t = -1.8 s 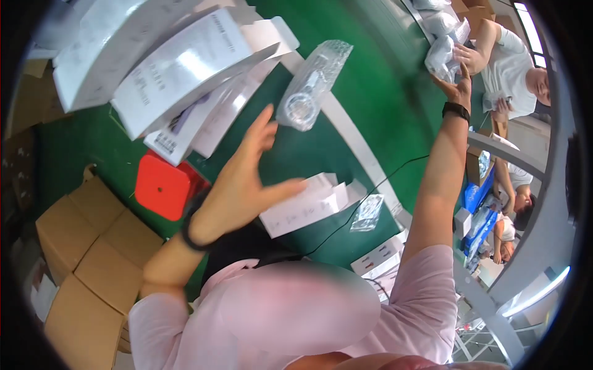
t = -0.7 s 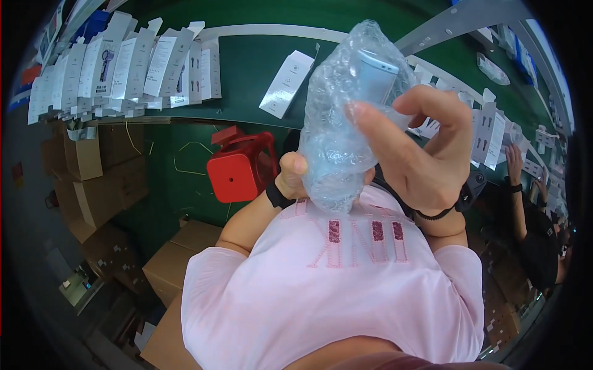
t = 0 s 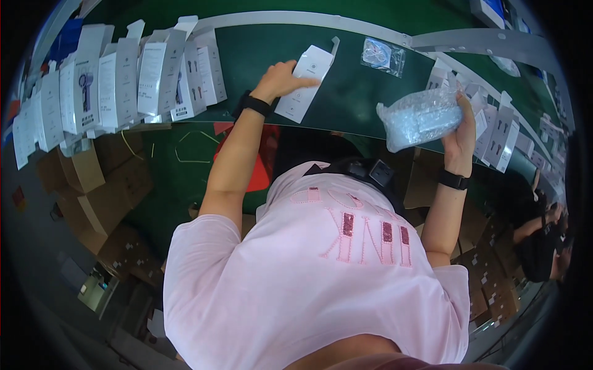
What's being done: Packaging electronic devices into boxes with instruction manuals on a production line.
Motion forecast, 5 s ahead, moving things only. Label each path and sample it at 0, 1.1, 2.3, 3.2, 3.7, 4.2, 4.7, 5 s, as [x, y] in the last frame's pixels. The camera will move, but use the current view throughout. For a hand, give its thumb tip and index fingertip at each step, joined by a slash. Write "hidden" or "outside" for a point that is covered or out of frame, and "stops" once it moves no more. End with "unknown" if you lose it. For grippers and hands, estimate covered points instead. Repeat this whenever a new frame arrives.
bubble-wrapped handheld fan: [422, 120] [429, 135] [287, 72] hidden hidden hidden hidden hidden
white product box: [305, 83] [381, 140] [289, 106] [332, 163] [333, 159] [346, 149] [371, 180] [391, 193]
clear accessory bag: [383, 56] [383, 56] [378, 55] [395, 125] [409, 81] hidden hidden hidden
left hand: [316, 84]/[290, 56] [377, 157]/[396, 110] [294, 96]/[275, 62] [347, 140]/[360, 98] [354, 79]/[368, 107] [370, 77]/[396, 96] [386, 154]/[412, 105] [405, 177]/[419, 155]
right hand: [458, 95]/[451, 85] [435, 146]/[443, 124] [375, 50]/[402, 54] [419, 116]/[415, 97] [432, 100]/[433, 74] [401, 174]/[405, 157] [422, 197]/[423, 181] [450, 180]/[482, 158]

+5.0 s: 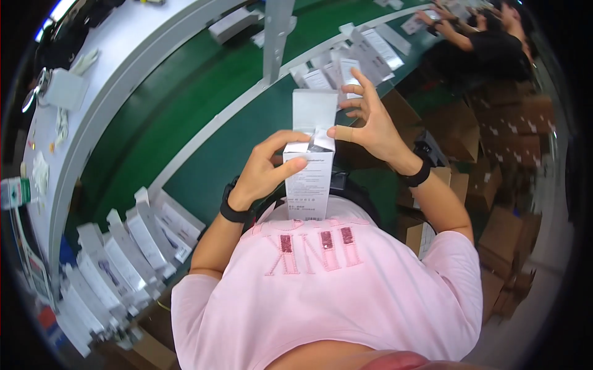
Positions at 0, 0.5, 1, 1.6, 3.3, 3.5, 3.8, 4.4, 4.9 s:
white product box: [309, 176] [370, 130] [397, 85] [393, 45] hidden hidden hidden hidden hidden
bubble-wrapped handheld fan: [305, 15] [305, 15] [305, 15] [305, 15] [234, 56] [221, 63] [212, 119] [290, 137] [309, 150]
white product box: [232, 25] [232, 25] [232, 25] hidden [243, 191] [236, 183] [235, 175] stops
left hand: [303, 159]/[303, 138] [367, 116]/[339, 94] [349, 93]/[322, 76] [204, 39]/[187, 37] [237, 185]/[214, 184] [245, 186]/[208, 182] [228, 171]/[183, 172] [321, 166]/[296, 140] [301, 180]/[277, 170]
right hand: [330, 124]/[333, 86] [368, 98]/[352, 91] [407, 90]/[399, 60] [402, 50]/[415, 39] [222, 65]/[216, 59] [214, 69]/[209, 58] [224, 119]/[206, 92] [321, 137]/[313, 118] [287, 118]/[270, 121]

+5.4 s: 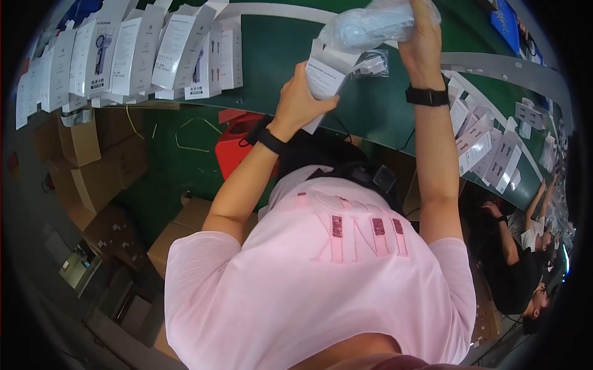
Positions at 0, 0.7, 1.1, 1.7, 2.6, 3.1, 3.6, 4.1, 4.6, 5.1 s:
bubble-wrapped handheld fan: [375, 26] [325, 104] [299, 81] [389, 91] hidden hidden hidden hidden hidden hidden
white product box: [323, 85] [317, 145] [306, 115] [378, 161] [392, 192] [399, 200] [399, 194] [420, 209] [434, 207] [514, 241]
clear accessory bag: [372, 64] [372, 64] [363, 63] [538, 257] [414, 144] [429, 151] [424, 158] hidden hidden hidden
left hand: [335, 101]/[313, 68] [316, 143]/[323, 116] [314, 125]/[291, 74] [390, 169]/[391, 95] [402, 201]/[409, 126] [398, 206]/[401, 91] [395, 193]/[418, 129] [423, 202]/[440, 147] [428, 199]/[450, 166] [504, 246]/[518, 187]
right hand: [436, 10]/[434, 8] [352, 112]/[341, 104] [362, 60]/[373, 53] unknown

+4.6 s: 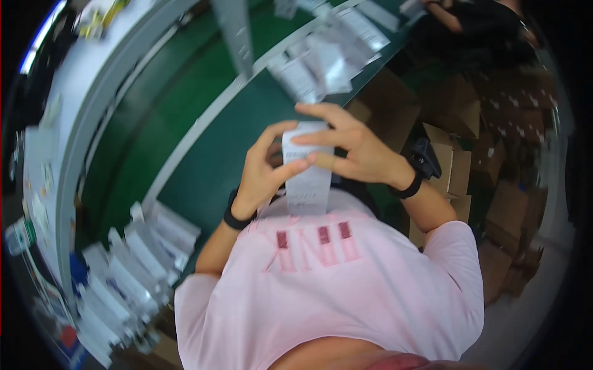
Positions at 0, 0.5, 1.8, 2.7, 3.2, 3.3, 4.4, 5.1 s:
white product box: [308, 166] [426, 51] outside hidden hidden hidden hidden hidden
white product box: hidden outside [298, 35] [255, 165] [240, 174] stops
clear accessory bag: hidden hidden [287, 45] [253, 122] stops
bubble-wrapped handheld fan: hidden [301, 4] [301, 4] outside [277, 251] [242, 266] [232, 202] [143, 125]
left hand: [308, 164]/[295, 127] [408, 76]/[360, 36] [310, 58]/[270, 42] [237, 149]/[241, 155] [330, 161]/[267, 106] [318, 181]/[280, 127] [271, 186]/[238, 159] [167, 210]/[159, 212]
right hand: [317, 158]/[298, 142] [429, 58]/[424, 27] [296, 13]/[289, 14] outside [319, 88]/[297, 88] [288, 111]/[261, 101] [289, 160]/[261, 165] [151, 100]/[154, 102]

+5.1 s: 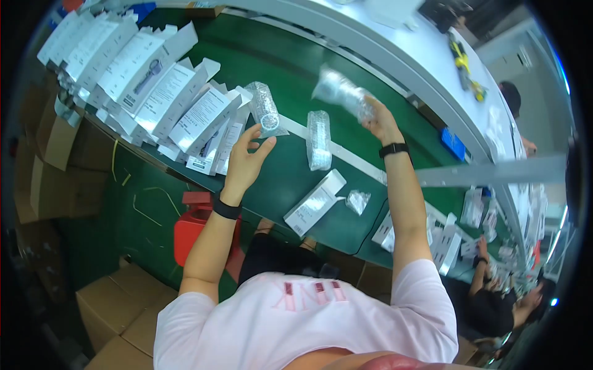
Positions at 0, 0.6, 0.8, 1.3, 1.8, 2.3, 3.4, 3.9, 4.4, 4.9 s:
white product box: [314, 203] [314, 203] [314, 203] [314, 203] [314, 203] [327, 220] [295, 240] [331, 257] [339, 273] [330, 287]
clear accessory bag: [358, 201] [358, 201] [358, 201] [358, 201] [358, 201] [358, 201] [358, 201] [398, 218] hidden hidden
bubble-wrapped handheld fan: [343, 92] [367, 61] [366, 65] hidden hidden hidden hidden hidden hidden hidden
bubble-wrapped handheld fan: [264, 109] [261, 109] [287, 137] [336, 204] [351, 267] [373, 265] [310, 212] [353, 227] hidden hidden
left hand: [272, 141]/[258, 126] [274, 127]/[255, 112] [282, 170]/[277, 142] [282, 223]/[332, 195] [337, 258]/[342, 249] [325, 191]/[328, 196] [285, 192]/[300, 209] [338, 220]/[336, 221] [356, 238]/[349, 244] [356, 233]/[356, 234]
right hand: [365, 97]/[360, 98] [371, 66]/[370, 64] [367, 75]/[367, 72] [343, 233]/[337, 211] [399, 254]/[377, 223] [403, 237]/[394, 231] [378, 197]/[384, 186] [419, 204]/[412, 196] [369, 259]/[364, 255] [351, 285]/[353, 267]

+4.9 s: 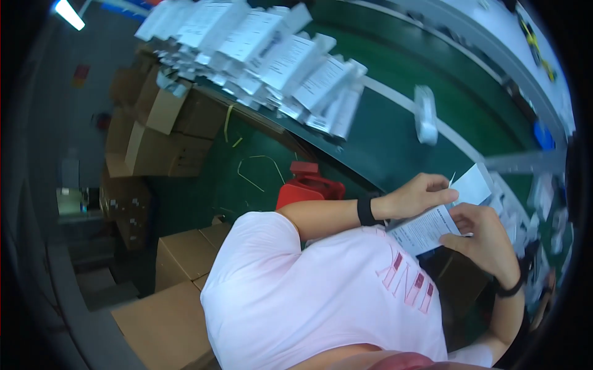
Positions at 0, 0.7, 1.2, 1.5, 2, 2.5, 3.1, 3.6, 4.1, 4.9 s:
white product box: [428, 228] [455, 245] [458, 241] [478, 265] [535, 286] [537, 268] stops
white product box: hidden hidden hidden hidden [550, 194] [550, 194] [536, 178] [548, 215] [501, 221] [500, 229]
white product box: hidden hidden hidden hidden [553, 205] [553, 205] [544, 192] [560, 234] [525, 243] [528, 239]
bubble-wrapped handheld fan: hidden hidden hidden hidden [546, 190] [546, 190] [546, 190] [546, 190] [546, 190] [513, 146]
left hand: [453, 191]/[452, 197] [446, 244]/[464, 219] [457, 238]/[469, 211] [475, 260]/[491, 236] [495, 229]/[498, 204] [544, 192]/[538, 175] [529, 168]/[529, 154] [550, 194]/[551, 178] [487, 227]/[491, 201] [505, 152]/[492, 130]
right hand: [444, 237]/[448, 221] [474, 247]/[485, 213] [470, 247]/[472, 226] [473, 273]/[504, 247] [528, 284]/[535, 293] [550, 211]/[552, 213] [534, 189]/[529, 188] [556, 212]/[553, 220] [498, 247]/[507, 249] [503, 248]/[521, 247]

